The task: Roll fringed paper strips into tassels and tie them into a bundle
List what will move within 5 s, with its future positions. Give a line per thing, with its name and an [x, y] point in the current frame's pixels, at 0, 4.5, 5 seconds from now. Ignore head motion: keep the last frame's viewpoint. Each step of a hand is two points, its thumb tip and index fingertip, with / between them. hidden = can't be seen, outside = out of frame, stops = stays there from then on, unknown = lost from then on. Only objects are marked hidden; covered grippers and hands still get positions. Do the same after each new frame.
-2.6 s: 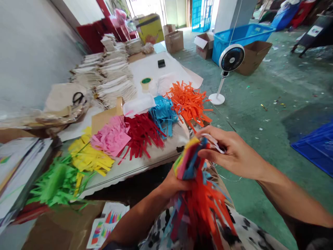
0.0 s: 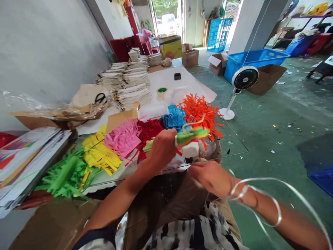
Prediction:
white cardboard packaging envelope: [32, 163] [26, 166] [50, 159]
left hand: [181, 148]/[181, 149] outside [34, 220]/[39, 206]

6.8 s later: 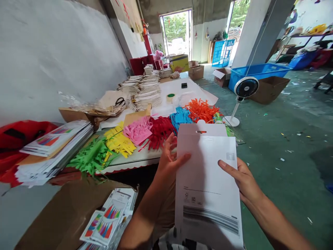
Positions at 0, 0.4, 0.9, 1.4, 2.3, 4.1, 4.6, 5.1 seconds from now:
white cardboard packaging envelope: [207, 184] [202, 173] [192, 167] [189, 167] [188, 172] [185, 168] [183, 167] [180, 138]
left hand: [191, 154]/[181, 138] [197, 161]/[197, 156] [194, 156]/[194, 155] [189, 154]/[190, 152] [188, 161]/[187, 156] [164, 153]/[169, 151] [164, 146]/[169, 149] [146, 127]/[149, 125]
right hand: [218, 160]/[213, 157] [223, 160]/[221, 148] [207, 154]/[212, 156] [201, 150]/[194, 142] [200, 163]/[194, 150] [199, 146]/[197, 131] [189, 157]/[190, 140] [214, 177]/[210, 165]

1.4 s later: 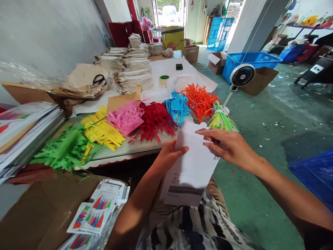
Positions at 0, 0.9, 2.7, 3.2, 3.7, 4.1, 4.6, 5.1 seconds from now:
white cardboard packaging envelope: [191, 163] [190, 167] [188, 164] [185, 163] [178, 129] [167, 133] [160, 127] [181, 127]
left hand: [192, 148]/[191, 145] [191, 156]/[187, 149] [162, 147]/[167, 143] [162, 139]/[167, 141] [136, 115]/[140, 112] [145, 124]/[146, 120] [146, 125]/[154, 122] [147, 125]/[147, 121]
right hand: [206, 144]/[198, 134] [202, 157]/[198, 144] [205, 139]/[201, 122] [192, 151]/[192, 132] [221, 174]/[218, 161] [198, 179]/[192, 161] [186, 169]/[182, 151] [200, 141]/[199, 138]

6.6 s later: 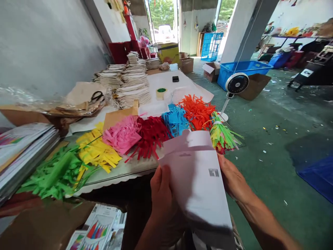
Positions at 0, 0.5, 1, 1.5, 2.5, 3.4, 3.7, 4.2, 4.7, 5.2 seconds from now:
white cardboard packaging envelope: [198, 184] [195, 188] [196, 190] [195, 189] [195, 189] [194, 196] [192, 200] [191, 203] stops
left hand: [168, 166]/[173, 169] [167, 171]/[171, 174] [170, 172]/[175, 174] [171, 176]/[165, 166] [167, 172]/[168, 177] [173, 168]/[170, 167] [173, 167]/[175, 160] [177, 172]/[174, 173] [174, 169]/[179, 172] [176, 166]/[185, 171]
right hand: [213, 158]/[199, 151] [215, 168]/[202, 156] [213, 161]/[211, 170] [213, 165]/[215, 157] [212, 165]/[214, 165] [207, 165]/[203, 162] [205, 164]/[199, 160] [202, 171]/[198, 172] [204, 170]/[204, 173] [197, 171]/[205, 184]

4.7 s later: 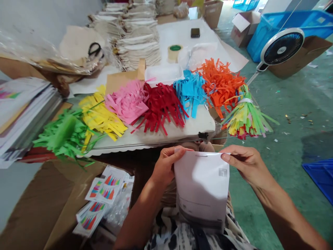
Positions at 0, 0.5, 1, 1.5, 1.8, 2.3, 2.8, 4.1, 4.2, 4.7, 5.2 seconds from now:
white cardboard packaging envelope: [202, 189] [205, 189] [203, 185] [205, 185] [204, 184] [203, 184] [202, 184] [200, 185] [200, 185] [200, 183] [200, 181]
left hand: [186, 149]/[190, 153] [190, 147]/[198, 152] [194, 141]/[199, 142] [193, 142]/[200, 149] [193, 143]/[200, 148] [202, 163]/[203, 152] [203, 180]/[206, 163] [201, 172]/[201, 167] [201, 173]/[202, 167] [199, 174]/[202, 165] [206, 172]/[202, 163]
right hand: [222, 155]/[219, 157] [214, 156]/[220, 169] [205, 161]/[197, 142] [208, 159]/[199, 143] [207, 161]/[199, 143] [210, 162]/[201, 147] [212, 162]/[203, 146] [209, 159]/[200, 146] [209, 159]/[200, 144] [207, 163]/[198, 147] [209, 159]/[199, 145]

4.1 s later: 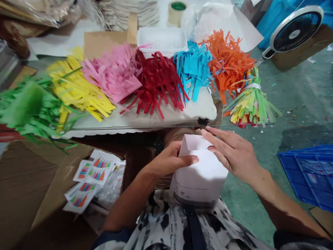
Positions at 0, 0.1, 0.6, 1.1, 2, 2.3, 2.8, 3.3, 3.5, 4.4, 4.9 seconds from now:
white cardboard packaging envelope: [199, 172] [199, 172] [198, 171] [199, 169] [199, 165] [200, 167] [199, 169] [200, 169] [200, 168] [193, 174] [193, 118]
left hand: [200, 160]/[200, 154] [201, 160]/[201, 154] [199, 161]/[200, 153] [207, 160]/[201, 150] [203, 158]/[196, 144] [199, 160]/[196, 154] [197, 165]/[195, 158] [200, 164]/[195, 156] [196, 142]/[193, 140] [182, 140]/[183, 141] [126, 29]/[129, 39]
right hand: [209, 147]/[202, 132] [209, 146]/[203, 130] [207, 150]/[201, 133] [209, 147]/[201, 131] [208, 140]/[204, 128] [206, 141]/[200, 129] [204, 146]/[200, 133] [207, 143]/[204, 136] [206, 144]/[202, 137] [211, 143]/[202, 136] [187, 57]/[185, 62]

